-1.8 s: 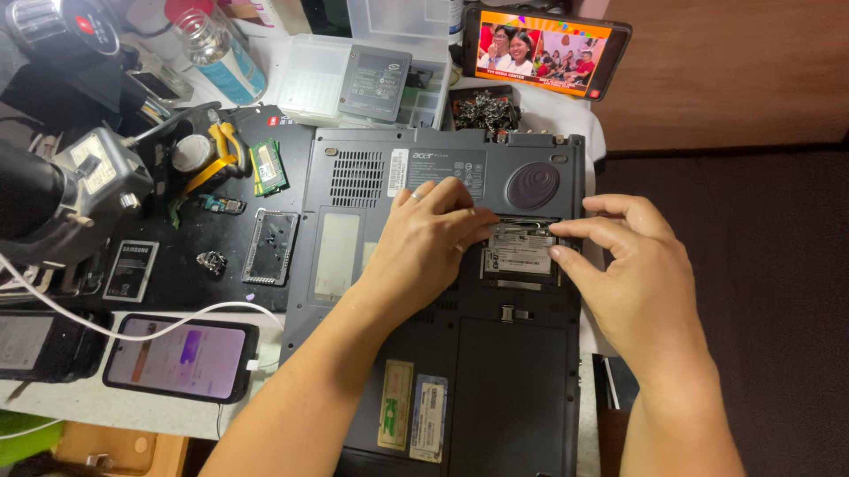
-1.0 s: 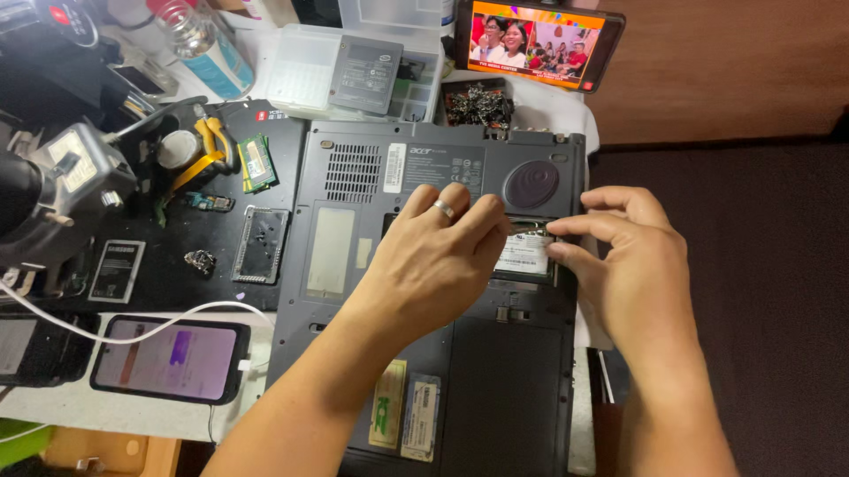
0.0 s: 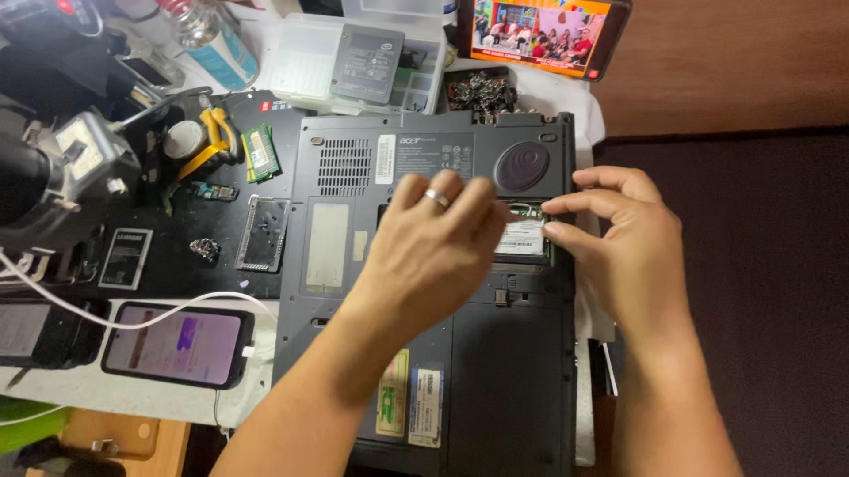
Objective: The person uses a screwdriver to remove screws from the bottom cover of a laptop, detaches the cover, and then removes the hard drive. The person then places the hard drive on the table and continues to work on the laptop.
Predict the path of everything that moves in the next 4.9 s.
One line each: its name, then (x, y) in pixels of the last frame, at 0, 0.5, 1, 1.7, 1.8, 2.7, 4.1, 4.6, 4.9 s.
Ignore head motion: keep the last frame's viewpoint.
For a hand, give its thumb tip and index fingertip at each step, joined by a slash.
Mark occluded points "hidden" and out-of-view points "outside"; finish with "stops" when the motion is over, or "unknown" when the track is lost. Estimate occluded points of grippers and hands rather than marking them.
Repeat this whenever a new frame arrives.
silver precision screwdriver with red cap: (515, 219) (464, 212) (488, 208) (477, 213) (485, 215) (494, 207) (463, 208) (416, 174) (418, 171)
thin black and white antenna wires: (525, 207) (525, 207) (525, 207) (525, 207) (525, 207) (521, 192) (511, 184) (503, 191) (504, 188)
left hand: (485, 233)/(486, 218) (430, 221)/(455, 209) (472, 215)/(478, 202) (456, 221)/(465, 210) (465, 227)/(475, 212) (478, 218)/(482, 202) (442, 210)/(445, 205) (420, 180)/(407, 166) (411, 178)/(366, 142)
right hand: (548, 233)/(552, 203) (545, 219)/(556, 200) (593, 200)/(591, 181) (590, 210)/(570, 197) (591, 204)/(575, 193) (571, 226)/(554, 219) (529, 198)/(563, 162) (525, 179)/(523, 169) (543, 187)/(518, 186)

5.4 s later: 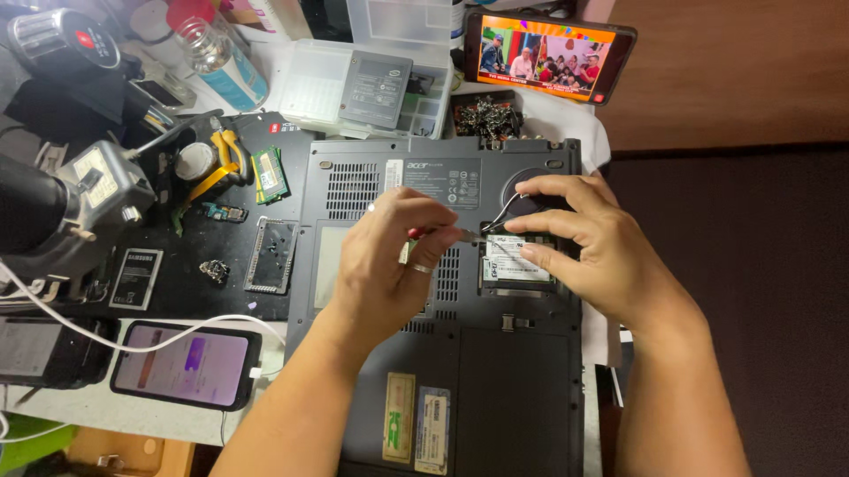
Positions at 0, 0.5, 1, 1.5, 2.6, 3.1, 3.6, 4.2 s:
silver precision screwdriver with red cap: (458, 236) (478, 233) (480, 228) (485, 228) (488, 231) hidden hidden hidden
left hand: (453, 228)/(440, 214) (460, 230)/(460, 219) (463, 231)/(467, 215) (464, 230)/(469, 215) (462, 235)/(473, 216) (514, 220)/(532, 210) (489, 210)/(474, 215) (536, 215)/(538, 208)
right hand: (520, 257)/(511, 230) (533, 229)/(506, 221) (524, 220)/(512, 204) (517, 214)/(511, 197) (523, 210)/(510, 202) (537, 216)/(536, 210) (545, 215)/(533, 216) (550, 211)/(542, 210)

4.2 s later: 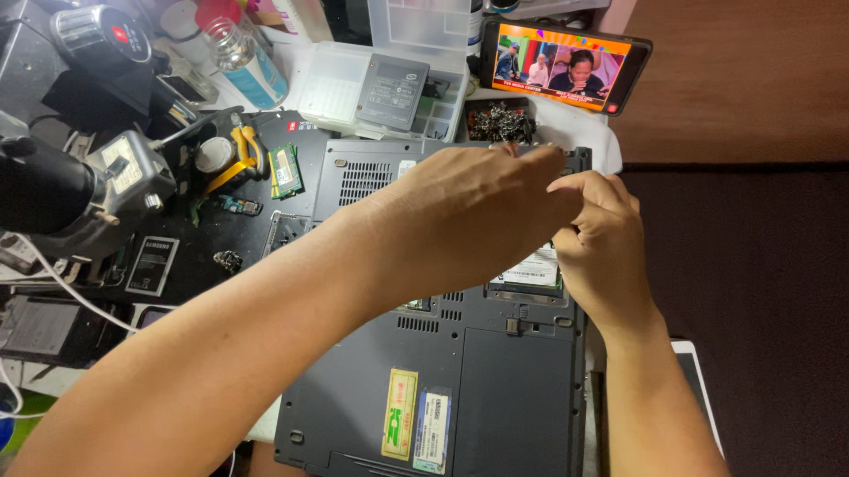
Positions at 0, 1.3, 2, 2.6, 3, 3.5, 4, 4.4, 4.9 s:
left hand: (544, 219)/(546, 213) (475, 236)/(485, 226) (447, 280)/(458, 254) (451, 283)/(457, 258) (452, 284)/(457, 258) (462, 281)/(458, 268) (496, 272)/(475, 274) (483, 270)/(474, 260) (488, 272)/(481, 256)
right hand: (559, 218)/(551, 217) (551, 222)/(519, 222) (535, 223)/(544, 195) (531, 223)/(538, 209) (530, 222)/(537, 207) stops

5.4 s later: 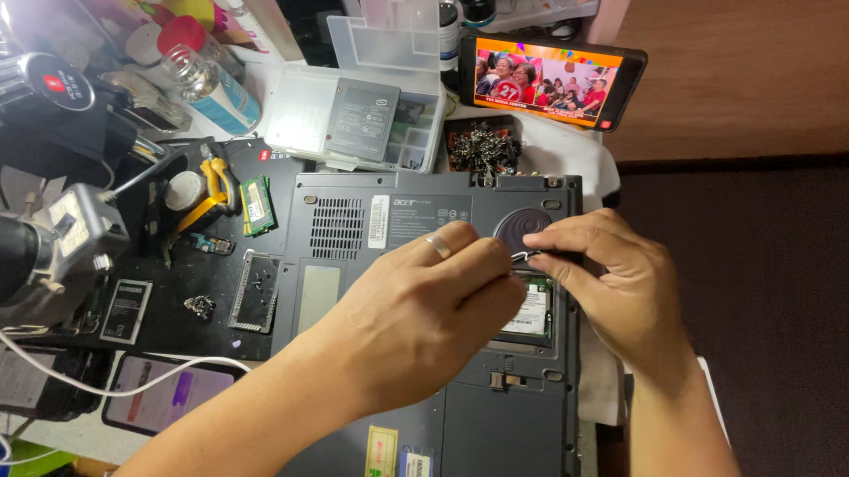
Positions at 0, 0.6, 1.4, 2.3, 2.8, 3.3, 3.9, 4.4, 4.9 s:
left hand: (490, 329)/(495, 308) (525, 334)/(528, 312) (530, 329)/(534, 307) (505, 297)/(522, 287) (512, 300)/(518, 290) (519, 306)/(520, 301) (522, 325)/(526, 314) (516, 319)/(524, 306) (561, 301)/(573, 286)
right hand: (530, 263)/(534, 241) (539, 256)/(536, 239) (539, 258)/(536, 243) (532, 256)/(536, 241) (534, 254)/(536, 238) (538, 255)/(534, 240) (544, 259)/(531, 240) (545, 257)/(532, 239) (552, 259)/(551, 241)

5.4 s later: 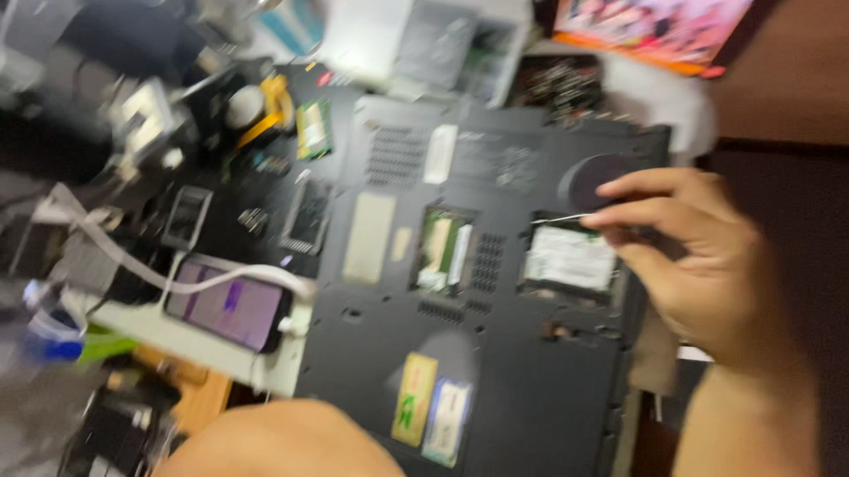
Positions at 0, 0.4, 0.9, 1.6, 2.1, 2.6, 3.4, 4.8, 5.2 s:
silver precision screwdriver with red cap: hidden hidden (471, 294) (498, 314) (494, 316) (450, 273) (455, 263) (533, 338) (539, 335)
left hand: outside (476, 469)/(469, 441) (487, 317)/(477, 269) (487, 322)/(476, 314) (491, 319)/(473, 314) (459, 280)/(434, 268) (461, 276)/(435, 257) (534, 300)/(509, 283) (540, 298)/(513, 282)
right hand: (603, 238)/(597, 221) (593, 277)/(597, 234) (569, 297)/(578, 237) (569, 298)/(577, 236) (571, 297)/(584, 238) (624, 262)/(628, 202) (614, 258)/(631, 188) (611, 261)/(608, 214) (622, 264)/(604, 225)

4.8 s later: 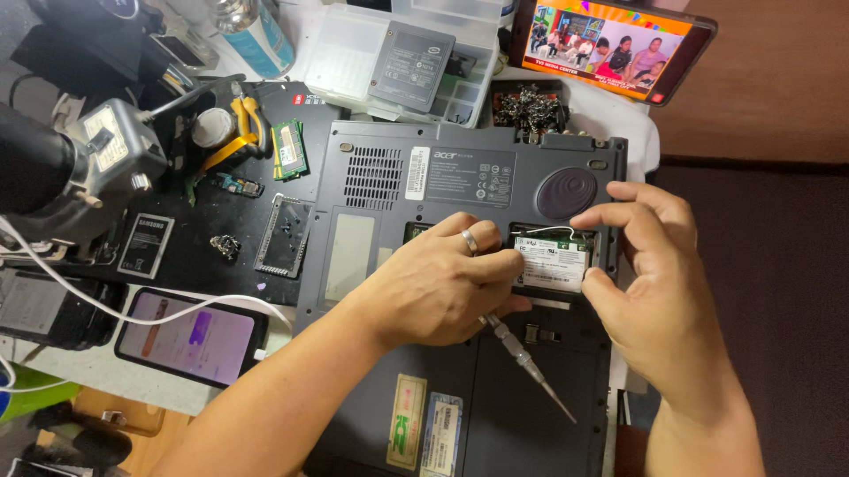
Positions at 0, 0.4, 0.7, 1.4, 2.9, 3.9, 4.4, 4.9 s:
silver precision screwdriver with red cap: (517, 351) (523, 348) (523, 349) (521, 349) (570, 221) (589, 220) (591, 202) (587, 198)
left hand: (516, 314)/(490, 297) (522, 310)/(494, 296) (525, 310)/(499, 297) (522, 310)/(494, 296) (569, 248)/(547, 241) (556, 246)/(544, 241) (579, 228)/(545, 237) (574, 223)/(536, 236)
right hand: (585, 271)/(580, 226) (595, 274)/(577, 237) (598, 269)/(565, 236) (602, 270)/(569, 242) (601, 285)/(597, 223) (580, 233)/(589, 209) (574, 219)/(587, 225) (575, 217)/(587, 223)

